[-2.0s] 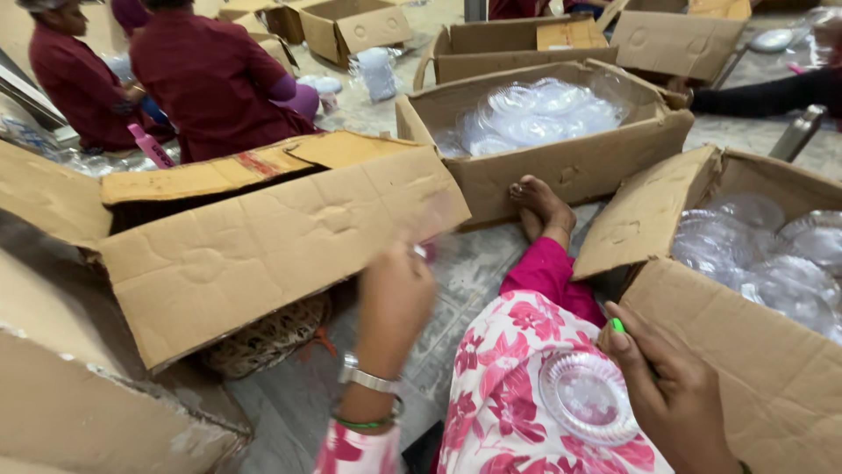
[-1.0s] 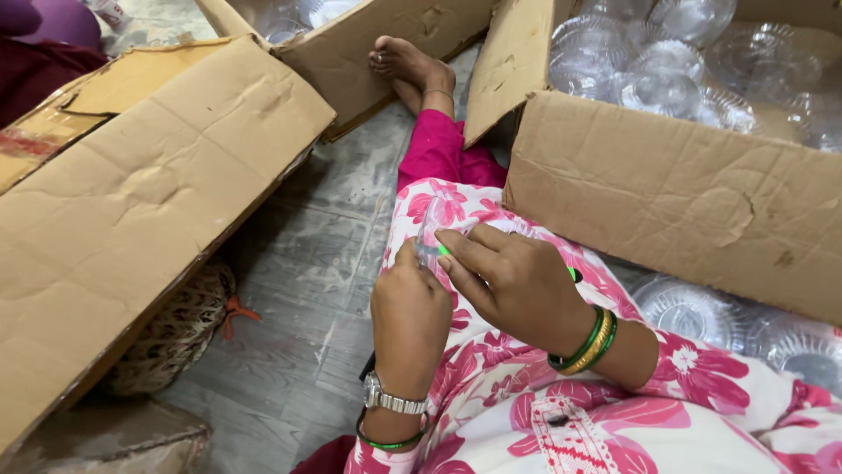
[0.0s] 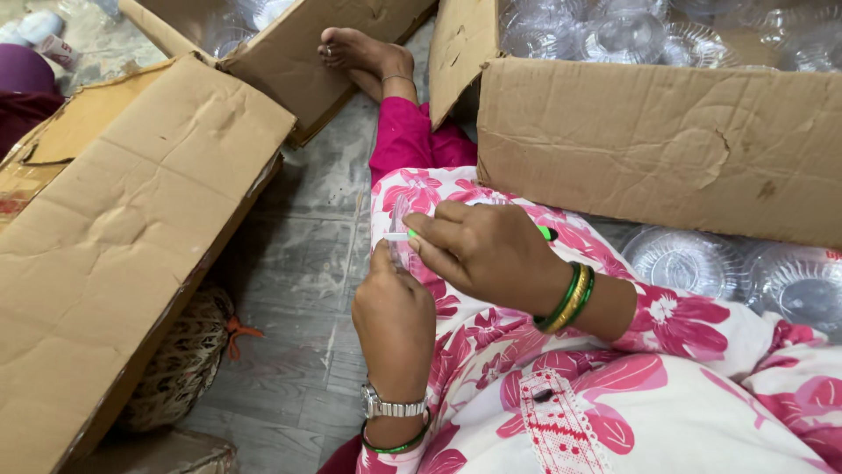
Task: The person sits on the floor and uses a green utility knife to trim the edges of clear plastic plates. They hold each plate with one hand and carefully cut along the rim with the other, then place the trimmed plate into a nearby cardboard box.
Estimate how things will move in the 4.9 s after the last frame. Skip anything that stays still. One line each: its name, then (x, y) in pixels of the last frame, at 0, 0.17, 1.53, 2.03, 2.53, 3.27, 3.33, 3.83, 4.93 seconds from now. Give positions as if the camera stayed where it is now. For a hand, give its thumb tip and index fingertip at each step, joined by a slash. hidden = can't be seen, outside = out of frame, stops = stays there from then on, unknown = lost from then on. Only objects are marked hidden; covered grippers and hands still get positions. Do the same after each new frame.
green utility knife: (413, 234) (411, 230) hidden hidden (411, 236) (451, 130) (437, 149) (393, 245) (397, 230)
clear plastic plate: (399, 234) (396, 234) hidden hidden hidden (388, 211) (393, 220) (398, 228) (393, 239)

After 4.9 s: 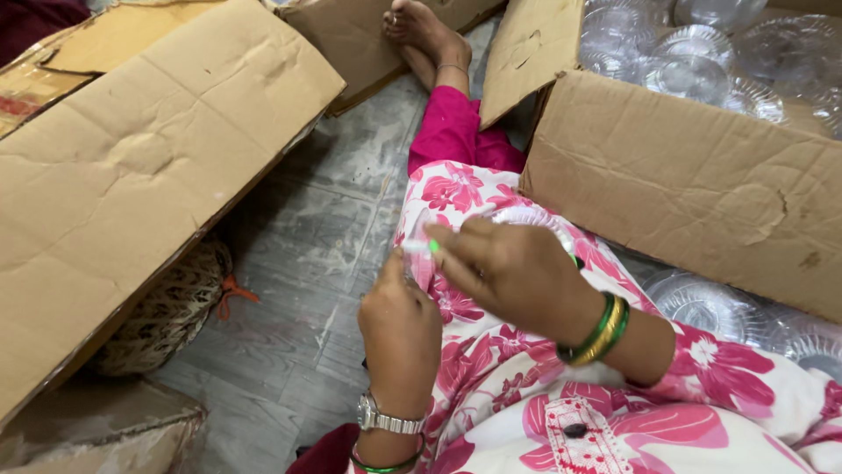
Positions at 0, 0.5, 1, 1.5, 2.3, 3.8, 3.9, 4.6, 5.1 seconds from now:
green utility knife: (434, 246) (442, 237) (458, 215) (440, 255) (439, 269) (509, 191) (509, 213) (502, 231) (516, 215)
clear plastic plate: (420, 250) (420, 251) (439, 251) (429, 250) (433, 255) (495, 242) (495, 252) (477, 258) (484, 247)
left hand: (412, 286)/(402, 248) (410, 296)/(402, 255) (421, 294)/(416, 251) (416, 285)/(412, 259) (416, 290)/(405, 260) (467, 258)/(473, 246) (470, 260)/(478, 245) (485, 274)/(488, 243) (478, 275)/(490, 243)
right hand: (441, 256)/(432, 228) (446, 255)/(438, 224) (452, 236)/(444, 209) (445, 263)/(442, 230) (446, 283)/(442, 252) (489, 215)/(489, 214) (490, 233)/(488, 229) (490, 238)/(482, 227) (495, 230)/(489, 226)

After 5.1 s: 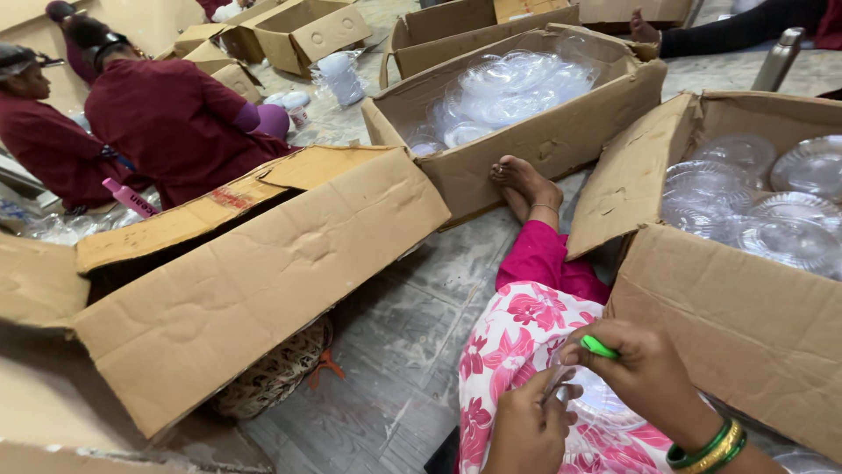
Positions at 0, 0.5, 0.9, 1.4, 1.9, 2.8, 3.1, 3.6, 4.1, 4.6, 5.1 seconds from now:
green utility knife: (597, 346) (595, 323) (549, 364) (545, 371) (545, 377) (548, 371) (544, 374) (550, 372) (550, 375) (550, 381) (581, 348)
clear plastic plate: (563, 371) (549, 370) (527, 375) (528, 370) (525, 372) (527, 369) (522, 374) (527, 379) (524, 376) (522, 375) (535, 382)
left hand: (555, 399)/(570, 369) (535, 394)/(548, 371) (522, 383)/(532, 362) (519, 390)/(517, 355) (519, 392)/(508, 357) (518, 402)/(517, 365) (513, 412)/(510, 369) (515, 415)/(513, 371) (512, 418)/(507, 371) (511, 417)/(505, 372) (517, 399)/(530, 372)
right hand: (575, 356)/(569, 352) (571, 332)/(577, 334) (556, 379)/(548, 344) (553, 392)/(549, 361) (557, 396)/(545, 361) (558, 387)/(549, 361) (556, 378)/(549, 353) (559, 386)/(552, 362) (561, 392)/(553, 368) (560, 397)/(553, 371) (587, 362)/(581, 342)

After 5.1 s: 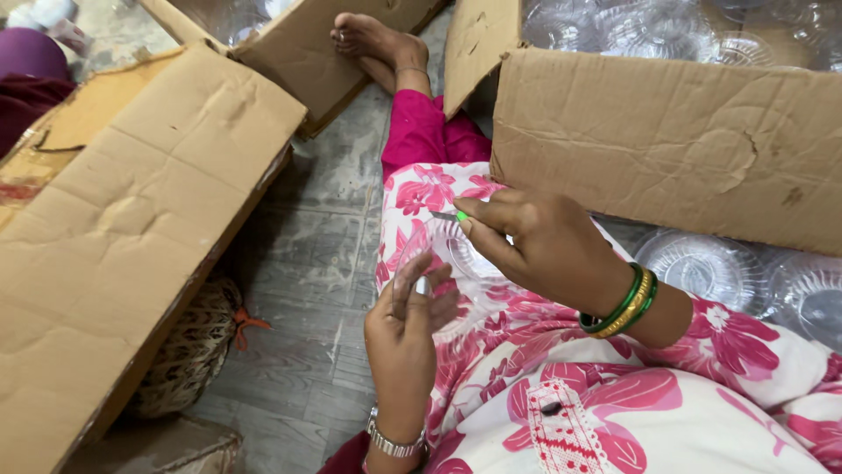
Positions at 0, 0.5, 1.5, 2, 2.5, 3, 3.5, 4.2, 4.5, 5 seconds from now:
green utility knife: (462, 216) (443, 255) (469, 218) (484, 205) (535, 204) (744, 158) (690, 161) (580, 191) (585, 162) (527, 203)
clear plastic plate: (434, 263) (440, 256) (439, 267) (451, 259) (490, 283) (708, 213) hidden hidden hidden hidden
clear plastic plate: (482, 241) (482, 241) (482, 241) (482, 241) (482, 241) (496, 244) (484, 248) (474, 239) (454, 221) (493, 264)
left hand: (420, 288)/(427, 255) (420, 289)/(417, 262) (428, 302)/(417, 260) (426, 297)/(414, 254) (437, 286)/(447, 254) (437, 260)/(424, 264) (443, 264)/(430, 269) (400, 253)/(405, 247) (372, 258)/(381, 243) (454, 297)/(437, 256)
right hand: (469, 228)/(461, 208) (449, 274)/(442, 239) (467, 236)/(459, 215) (484, 214)/(485, 207) (506, 222)/(492, 206) (741, 170)/(731, 155) (670, 169)/(669, 152) (548, 205)/(540, 191) (545, 182)/(538, 164) (517, 204)/(497, 199)

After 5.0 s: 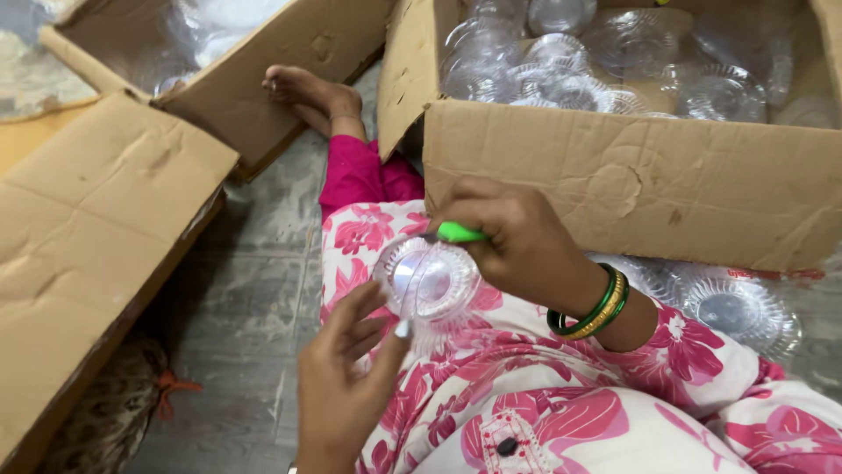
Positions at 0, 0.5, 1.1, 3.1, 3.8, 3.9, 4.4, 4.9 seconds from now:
green utility knife: (458, 233) (444, 223) (430, 231) hidden (336, 279) (350, 270) (374, 272) (389, 286)
clear plastic plate: (432, 292) (427, 316) (408, 304) hidden hidden hidden (367, 289) (378, 290)
left hand: (400, 329)/(381, 290) (408, 312)/(416, 277) (403, 297)/(408, 268) unknown
right hand: (450, 234)/(431, 231) (420, 244)/(423, 229) (407, 245)/(398, 210) unknown

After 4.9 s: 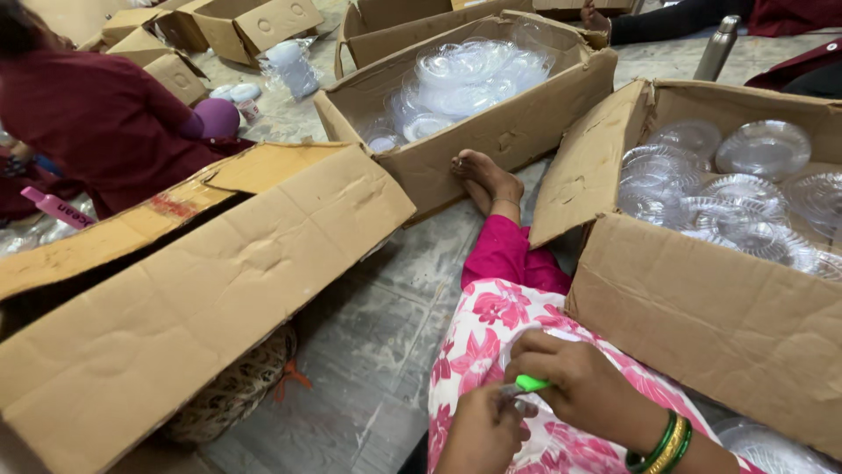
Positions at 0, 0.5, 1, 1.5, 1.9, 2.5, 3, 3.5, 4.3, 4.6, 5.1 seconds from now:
green utility knife: (530, 383) (576, 343) (532, 404) (528, 403) (531, 403) (538, 397) (551, 365) (548, 361) (526, 384) (533, 394) (559, 357)
clear plastic plate: (516, 382) (541, 382) (539, 386) (535, 388) (539, 385) (534, 383) (535, 388) (536, 380) (535, 379) (537, 379) (535, 387)
left hand: (516, 406)/(530, 398) (511, 406)/(525, 377) (508, 398)/(501, 365) (507, 417)/(487, 377) (507, 421)/(492, 387) (502, 425)/(489, 382) (510, 427)/(499, 384) (510, 416)/(503, 381) (505, 419)/(493, 392) (505, 423)/(490, 382) (505, 422)/(508, 383)
right hand: (527, 383)/(514, 373) (561, 375)/(562, 330) (536, 419)/(526, 385) (534, 417)/(524, 382) (533, 414)/(524, 381) (543, 409)/(533, 380) (543, 376)/(540, 353) (545, 373)/(537, 350) (535, 395)/(528, 365) (544, 405)/(530, 377) (564, 371)/(558, 349)

